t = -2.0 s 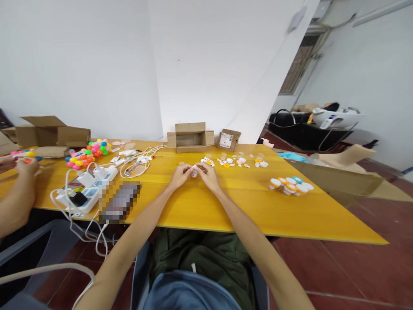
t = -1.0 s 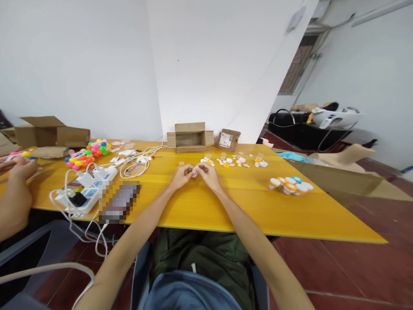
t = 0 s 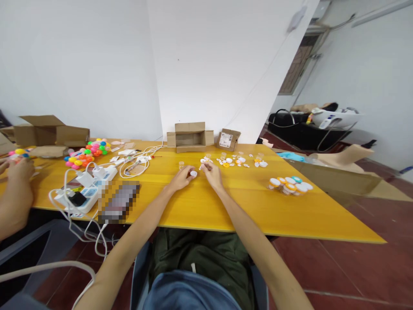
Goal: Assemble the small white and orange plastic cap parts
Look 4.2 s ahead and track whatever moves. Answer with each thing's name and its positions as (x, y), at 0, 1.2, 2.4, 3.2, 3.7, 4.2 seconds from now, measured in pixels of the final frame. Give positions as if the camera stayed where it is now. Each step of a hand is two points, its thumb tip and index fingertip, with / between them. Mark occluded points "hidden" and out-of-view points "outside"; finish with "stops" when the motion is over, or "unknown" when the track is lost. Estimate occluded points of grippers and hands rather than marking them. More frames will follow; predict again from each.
small white plastic insert: (201, 167) hidden (195, 177) stops
right hand: (200, 165)/(198, 166) (195, 174)/(193, 173) (195, 168)/(192, 169) stops

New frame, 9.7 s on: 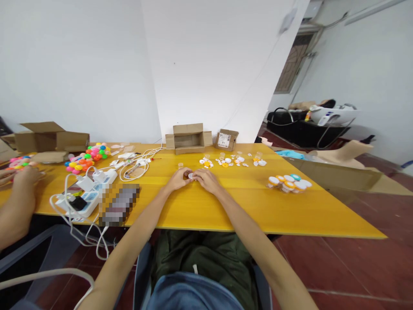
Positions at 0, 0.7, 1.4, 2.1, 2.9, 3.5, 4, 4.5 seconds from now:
left hand: (194, 180)/(193, 175) (193, 180)/(193, 174) (193, 181)/(193, 172) (193, 170)/(194, 170) (193, 174)/(192, 170) (195, 181)/(194, 171) stops
right hand: (191, 178)/(188, 180) (194, 170)/(196, 174) (195, 169)/(197, 172) (192, 172)/(193, 174) (196, 168)/(197, 171) (193, 172)/(194, 174) (192, 174)/(193, 176) (191, 176)/(192, 175)

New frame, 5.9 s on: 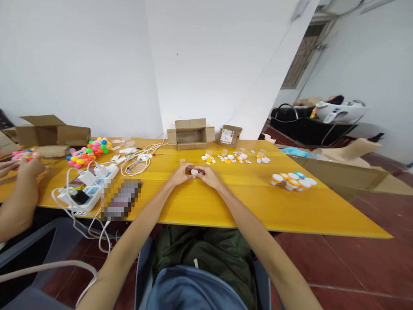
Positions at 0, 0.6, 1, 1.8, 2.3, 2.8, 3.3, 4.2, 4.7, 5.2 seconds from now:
left hand: (195, 178)/(194, 167) (195, 178)/(195, 170) (195, 178)/(195, 172) (194, 177)/(195, 172) (195, 177)/(196, 173) (195, 178)/(196, 175) (195, 178)/(193, 177) (196, 178)/(193, 177) (196, 177)/(193, 177) (197, 175)/(196, 172)
right hand: (191, 175)/(189, 173) (192, 176)/(189, 173) (192, 176)/(191, 172) (197, 178)/(198, 176) (196, 173)/(198, 170) (196, 172)/(193, 171) (194, 171)/(189, 172) (193, 171)/(188, 172) (193, 170)/(189, 173) (195, 164)/(196, 167)

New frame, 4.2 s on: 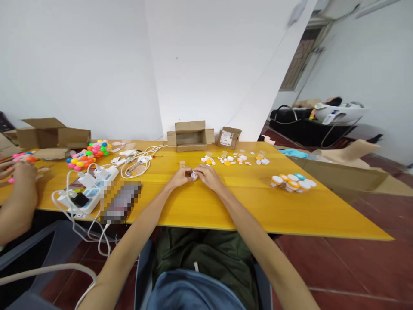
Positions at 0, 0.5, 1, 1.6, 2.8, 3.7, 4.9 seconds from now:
white round plastic cap: (194, 176) (194, 175) (194, 173) (193, 167) (192, 172) stops
left hand: (196, 179)/(193, 179) (196, 179)/(193, 179) (197, 177)/(196, 174) (196, 172)/(194, 166) (195, 177)/(194, 172) (182, 166)/(184, 159) (193, 168)/(194, 162)
right hand: (193, 172)/(188, 174) (193, 172)/(189, 175) (195, 166)/(196, 169) (193, 168)/(193, 168) (195, 164)/(197, 171) (193, 173)/(193, 169) (188, 179)/(191, 175)

